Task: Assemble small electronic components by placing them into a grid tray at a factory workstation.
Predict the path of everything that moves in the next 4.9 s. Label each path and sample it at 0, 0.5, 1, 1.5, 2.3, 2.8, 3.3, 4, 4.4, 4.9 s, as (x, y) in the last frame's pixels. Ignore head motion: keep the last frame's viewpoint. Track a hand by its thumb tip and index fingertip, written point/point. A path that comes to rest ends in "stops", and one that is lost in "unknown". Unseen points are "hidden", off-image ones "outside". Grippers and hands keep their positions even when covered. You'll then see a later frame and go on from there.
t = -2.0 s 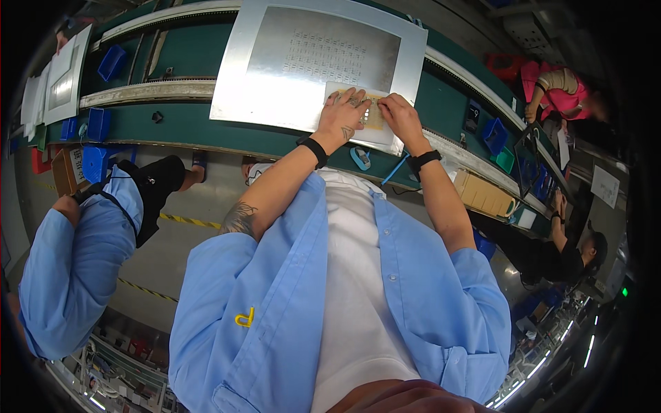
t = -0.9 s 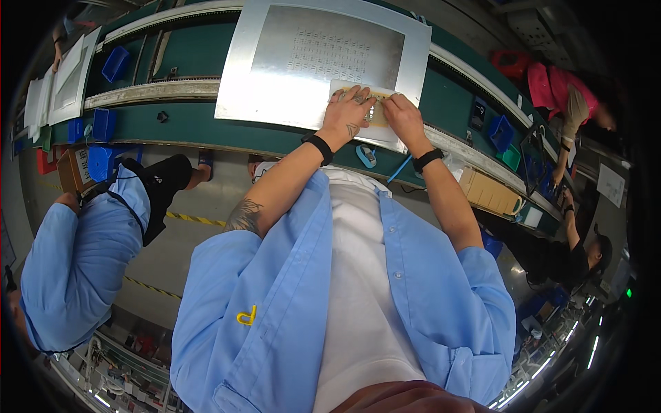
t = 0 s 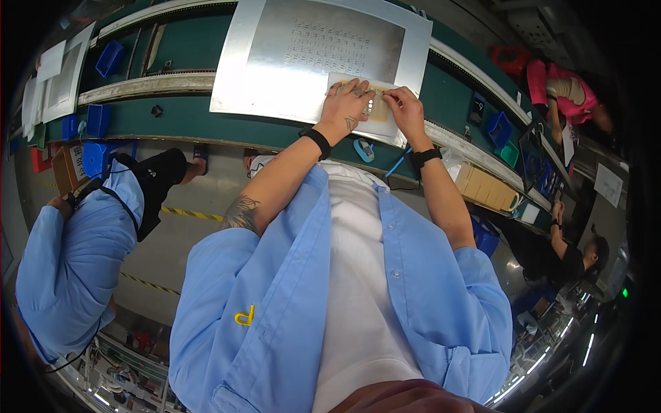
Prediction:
right hand: (386, 98)/(387, 94) (385, 96)/(386, 93) (386, 97)/(385, 93) (388, 95)/(388, 91) (388, 95)/(388, 92) (386, 97)/(386, 93) (386, 98)/(385, 93) (385, 105)/(383, 97) (412, 133)/(413, 125) (383, 98)/(382, 92)

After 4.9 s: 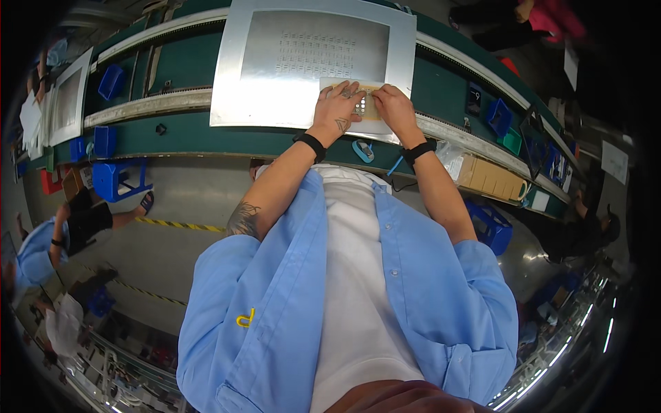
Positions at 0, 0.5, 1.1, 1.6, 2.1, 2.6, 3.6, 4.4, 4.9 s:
large silver metal stencil frame: (315, 58) (315, 58) (315, 58) (315, 58) (315, 58) (315, 58) (315, 58) (286, 60) (258, 53)
tiny electronic component: (373, 94) (390, 87) (387, 108) (376, 104) (358, 103) (328, 111) (316, 120) (301, 128) hidden
left hand: (359, 118)/(364, 93) (359, 118)/(365, 94) (381, 113)/(385, 103) (373, 111)/(371, 104) (357, 108)/(352, 101) (329, 110)/(327, 103) (310, 119)/(308, 113) (295, 132)/(291, 125) (278, 138)/(272, 130)
right hand: (377, 98)/(375, 92) (393, 90)/(386, 88) (393, 108)/(383, 106) (416, 130)/(418, 127) (403, 149)/(412, 148) (412, 156)/(418, 153) (418, 142)/(418, 138) (371, 86)/(378, 89) (318, 81)/(326, 79)

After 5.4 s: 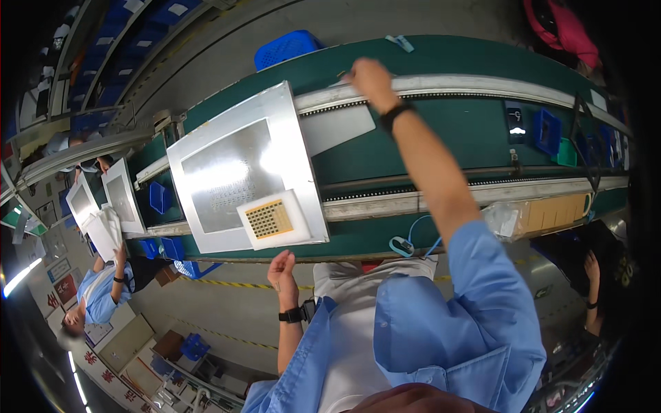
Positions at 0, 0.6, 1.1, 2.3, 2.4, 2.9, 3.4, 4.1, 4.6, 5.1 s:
metal tweezers: (345, 74) (371, 61) (479, 127) outside outside outside outside outside outside outside
tiny electronic component: hidden hidden hidden (361, 251) (359, 258) (354, 274) (352, 275) (347, 280) (350, 286) (351, 283)
left hand: (291, 256)/(285, 249) (297, 257)/(298, 252) (311, 233)/(312, 228) (351, 256)/(355, 242) (347, 262)/(352, 250) (341, 273)/(342, 260) (339, 275)/(341, 261) (337, 279)/(335, 264) (337, 288)/(336, 264) (339, 284)/(337, 260)
right hand: (351, 81)/(356, 77) (383, 66)/(383, 59) (399, 91)/(396, 79) (405, 266)/(401, 255) (405, 268)/(401, 261) (401, 275)/(391, 278) (401, 276)/(386, 281) (397, 277)/(380, 279) (402, 281)/(386, 287) (404, 277)/(385, 282)

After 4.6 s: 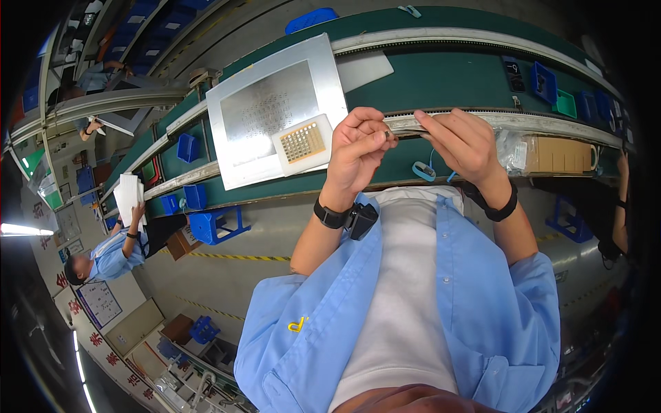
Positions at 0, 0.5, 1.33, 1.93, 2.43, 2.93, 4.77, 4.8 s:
metal tweezers: (412, 133) (413, 130) (411, 124) (406, 124) (408, 125) (405, 123) (397, 124) (397, 124)
left hand: (379, 135)/(377, 114) (380, 132)/(377, 113) (381, 131)/(374, 111) (377, 128)/(370, 114) (381, 131)/(372, 114) (377, 128)/(369, 115) (374, 132)/(361, 119) (374, 132)/(361, 119)
right hand: (431, 133)/(421, 111) (432, 131)/(419, 111) (426, 134)/(418, 123) (423, 131)/(414, 119) (424, 133)/(417, 121) (422, 134)/(415, 123) (414, 131)/(407, 123) (414, 132)/(407, 124)

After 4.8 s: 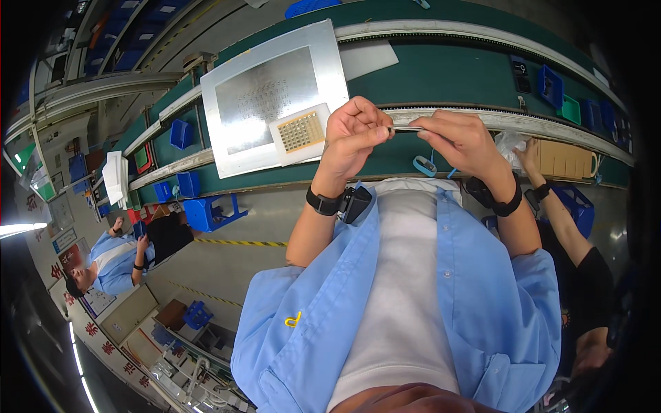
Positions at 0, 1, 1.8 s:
metal tweezers: (412, 128) (436, 83) (384, 100)
tiny electronic component: (391, 131) (359, 134) (337, 149)
left hand: (384, 132)/(371, 116) (353, 136)/(354, 129) (332, 151)/(330, 147)
right hand: (425, 134)/(419, 125) (432, 87)/(433, 82) (341, 151)/(332, 142)

